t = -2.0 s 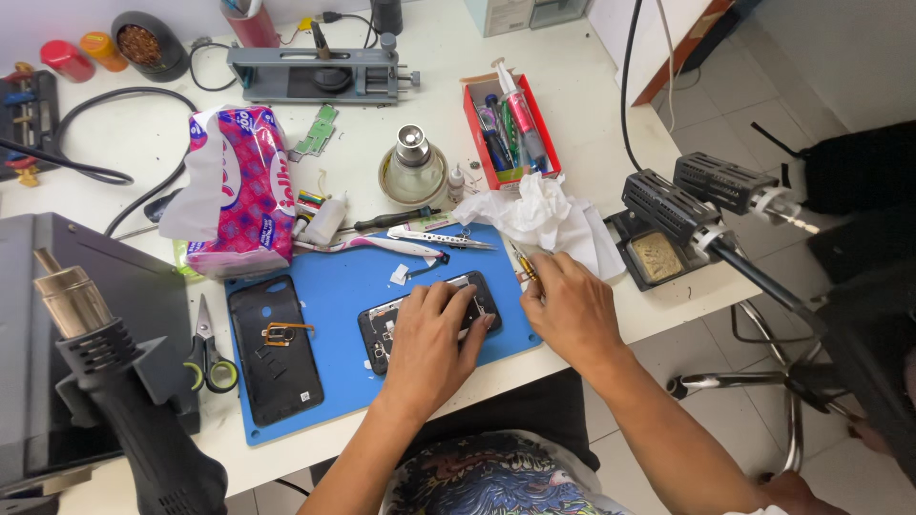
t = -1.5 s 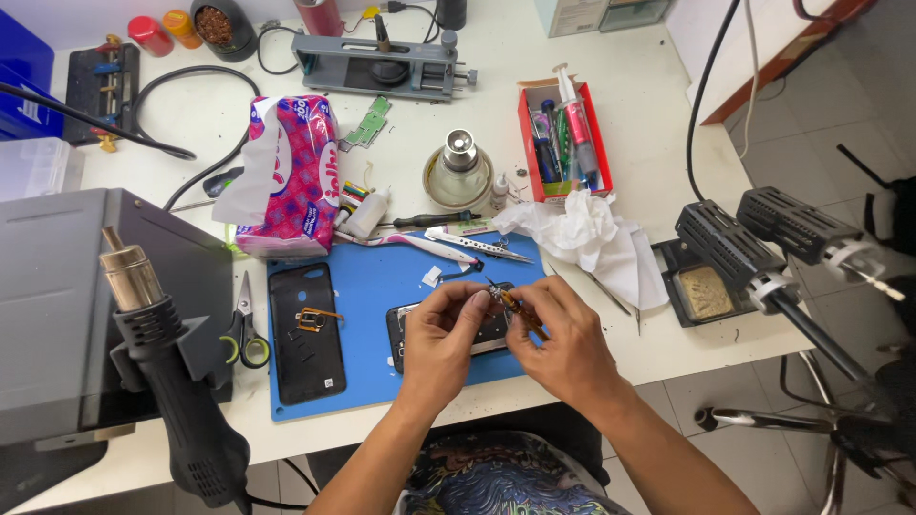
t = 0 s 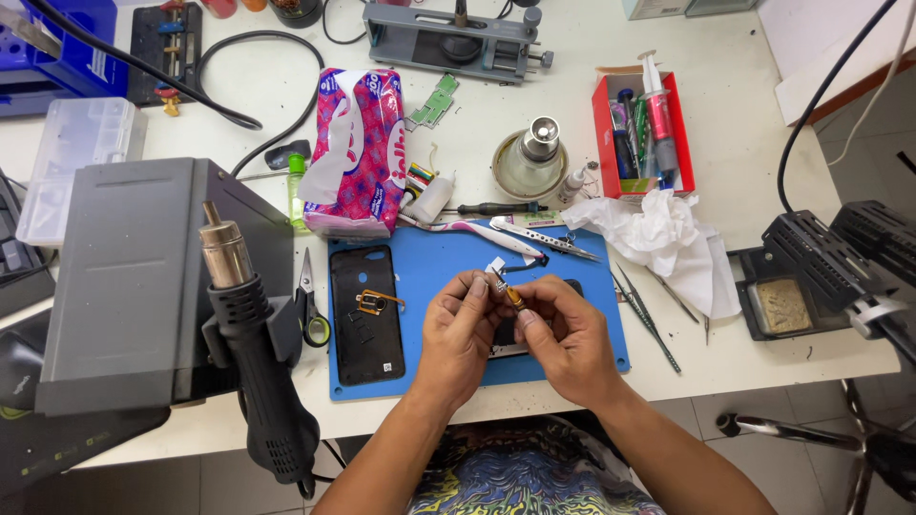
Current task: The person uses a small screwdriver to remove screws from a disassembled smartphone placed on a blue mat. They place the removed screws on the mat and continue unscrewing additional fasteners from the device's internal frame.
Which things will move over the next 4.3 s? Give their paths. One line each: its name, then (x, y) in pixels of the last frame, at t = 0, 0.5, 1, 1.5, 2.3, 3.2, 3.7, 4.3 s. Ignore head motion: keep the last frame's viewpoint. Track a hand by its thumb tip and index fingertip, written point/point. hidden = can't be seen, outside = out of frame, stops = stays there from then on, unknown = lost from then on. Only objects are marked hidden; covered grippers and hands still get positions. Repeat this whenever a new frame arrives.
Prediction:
small gold precision screwdriver: (517, 300) (533, 311) (523, 321) (524, 321) (644, 295) (606, 282) (603, 289) (583, 294)
left hand: (483, 278)/(495, 286) (488, 284)/(496, 289) (482, 286)/(490, 301) (482, 289)/(493, 299) (556, 337)/(564, 312) (559, 340)/(566, 316) (559, 339)/(565, 315) (551, 335)/(565, 318)
right hand: (527, 310)/(513, 295) (545, 322)/(531, 303) (535, 330)/(518, 315) (536, 329)/(517, 318) (623, 300)/(617, 265) (596, 299)/(626, 246) (593, 301)/(605, 259) (581, 289)/(578, 282)

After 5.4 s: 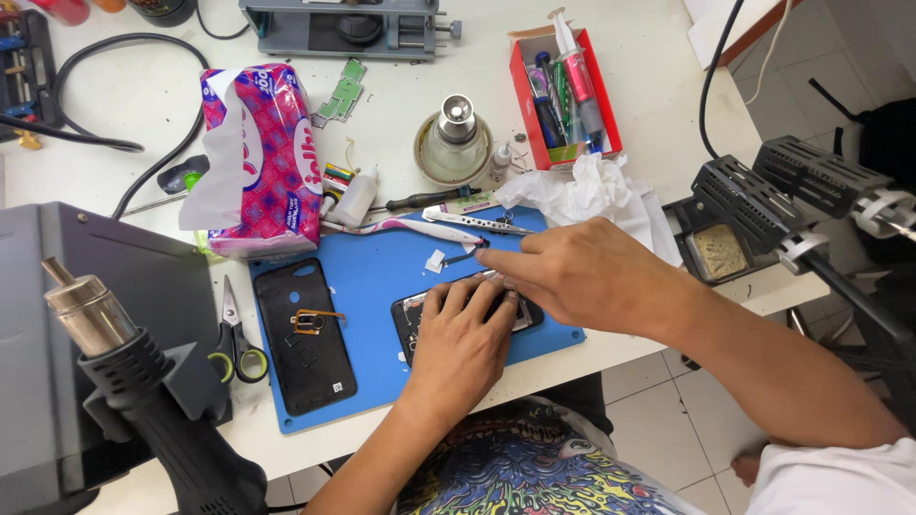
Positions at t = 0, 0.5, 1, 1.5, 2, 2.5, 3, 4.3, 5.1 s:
small gold precision screwdriver: hidden hidden hidden hidden (556, 268) (544, 273) (542, 276) (529, 269) (555, 256)
left hand: (507, 319)/(514, 300) (508, 319)/(513, 300) (505, 321)/(513, 299) (498, 329)/(506, 308) (483, 304)/(494, 284) (473, 284)/(479, 272) (477, 282)/(485, 280) (440, 267)/(454, 272) (507, 314)/(506, 300)
right hand: (516, 280)/(474, 260) (514, 280)/(472, 257) (519, 281)/(472, 255) (519, 295)/(478, 278) (539, 285)/(519, 235) (534, 285)/(534, 227) (532, 285)/(533, 235) (525, 275)/(530, 240) (545, 259)/(519, 221)

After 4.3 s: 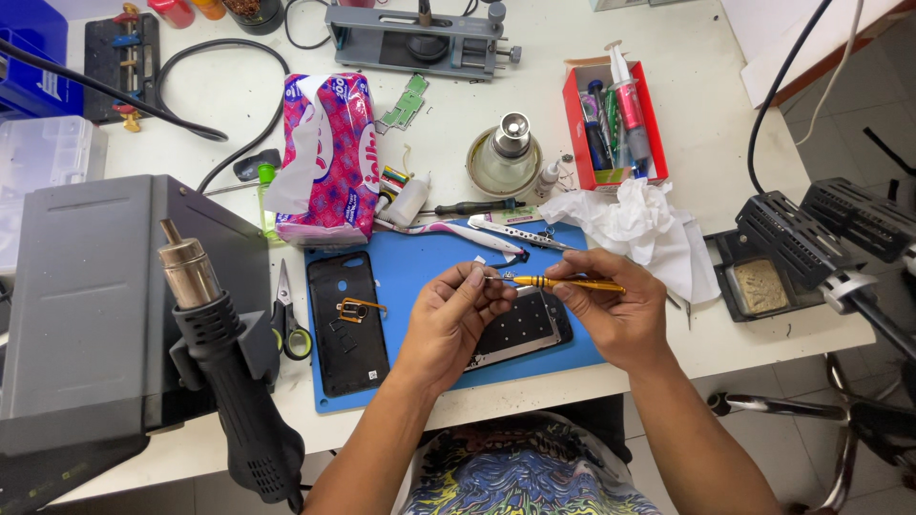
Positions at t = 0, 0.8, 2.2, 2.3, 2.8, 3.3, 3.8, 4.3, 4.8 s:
small gold precision screwdriver: (565, 283) (594, 272) hidden hidden hidden hidden hidden hidden hidden
left hand: (480, 272)/(492, 279) (539, 324)/(539, 311) stops
right hand: (561, 289)/(569, 255) (583, 273)/(562, 235) (545, 276)/(526, 253) (546, 277)/(520, 252) (545, 272)/(501, 242) (547, 274)/(502, 247) (545, 275)/(509, 252) (551, 277)/(510, 247) (548, 273)/(503, 241)

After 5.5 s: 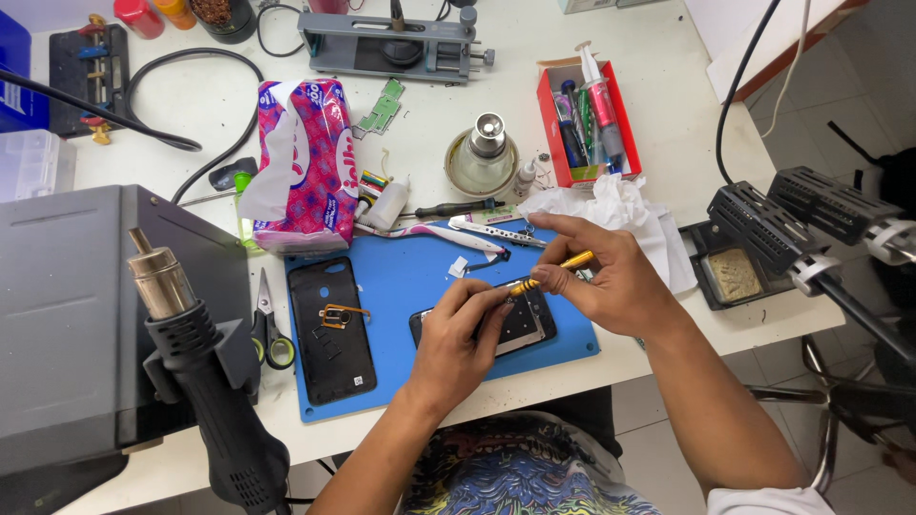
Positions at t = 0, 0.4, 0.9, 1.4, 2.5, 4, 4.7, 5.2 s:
small gold precision screwdriver: (552, 272) (557, 274) (561, 274) (571, 276) (599, 291) hidden (567, 309) (565, 303)
left hand: (503, 303)/(509, 291) (505, 308)/(508, 306) (498, 304)/(500, 307) (476, 290)/(492, 305) (493, 298)/(502, 300) (561, 323)/(551, 302) (556, 331)/(550, 292) (511, 353)/(501, 307)
right hand: (537, 272)/(530, 220) (540, 275)/(532, 224) (551, 272)/(543, 224) (562, 274)/(561, 228) (586, 293)/(588, 241) (544, 312)/(529, 273) (562, 320)/(561, 285) (558, 311)/(556, 283)

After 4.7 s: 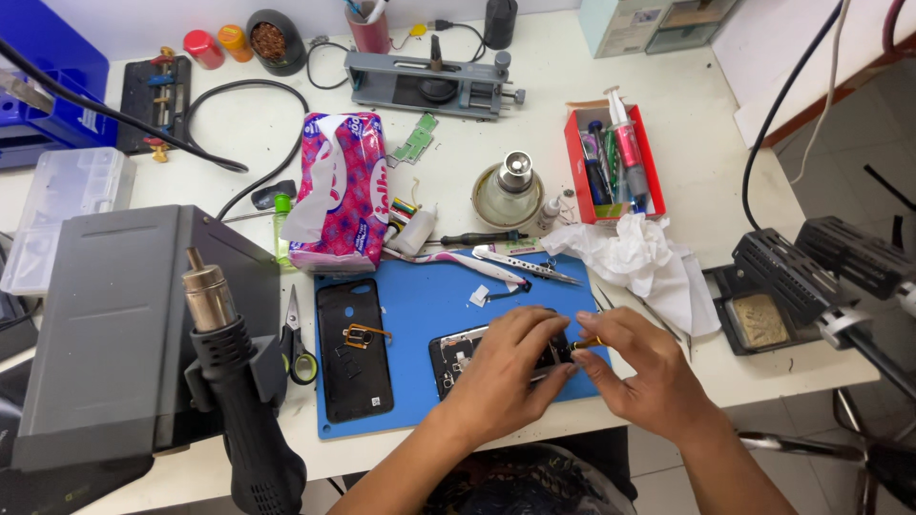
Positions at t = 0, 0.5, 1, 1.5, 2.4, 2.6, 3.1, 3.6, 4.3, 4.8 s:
small gold precision screwdriver: (584, 343) (582, 337) (582, 339) (572, 337) (578, 306) (579, 308) (589, 305) (575, 302) (585, 312) (606, 335)
left hand: (571, 365)/(568, 326) (526, 383)/(517, 336) (525, 382)/(516, 338) (525, 385)/(517, 338) (530, 327)/(535, 328) (525, 324)/(532, 330) (487, 299)/(499, 322) (488, 304)/(498, 329) (506, 320)/(511, 310) (536, 347)/(534, 331)
right hand: (578, 354)/(579, 320) (575, 345)/(573, 318) (571, 345)/(569, 320) (560, 340)/(561, 319) (566, 314)/(604, 257) (566, 319)/(604, 264) (579, 312)/(638, 264) (565, 309)/(624, 264) (578, 321)/(614, 267) (594, 343)/(606, 297)

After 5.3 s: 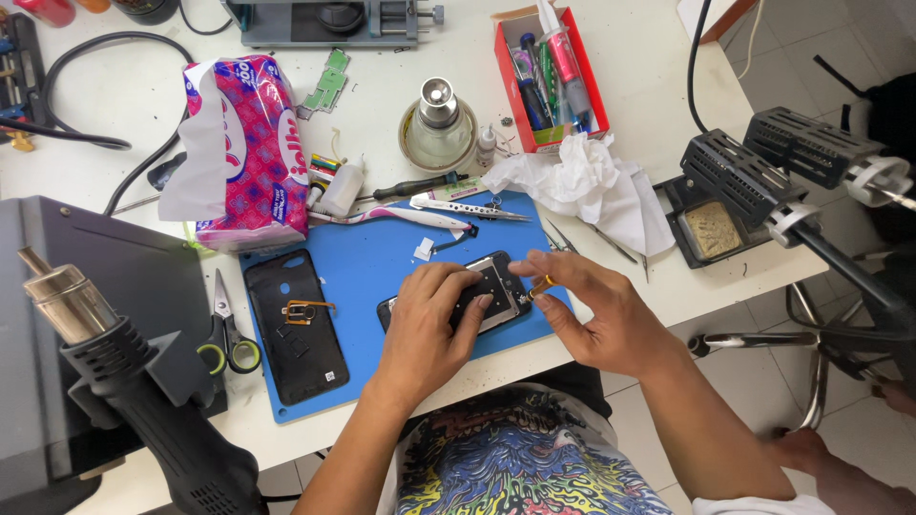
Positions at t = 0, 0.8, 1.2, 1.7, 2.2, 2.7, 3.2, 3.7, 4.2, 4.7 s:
small gold precision screwdriver: (541, 285) (532, 295) (532, 293) (537, 293) (536, 291) (542, 280) (526, 298) (542, 266) (525, 266) (530, 259)
left hand: (486, 296)/(481, 280) (485, 298)/(482, 281) (484, 298)/(482, 283) (483, 297)/(480, 282) (483, 297)/(480, 282) (483, 298)/(480, 283) (483, 297)/(481, 282) (475, 299)/(483, 285) (477, 301)/(485, 296) (455, 288)/(464, 295)
right hand: (537, 294)/(523, 249) (523, 296)/(497, 271) (520, 302)/(501, 275) (524, 306)/(509, 275) (518, 304)/(507, 271) (525, 303)/(516, 265) (520, 301)/(510, 286) (527, 284)/(541, 215) (510, 285)/(522, 216) (510, 275)/(533, 208)

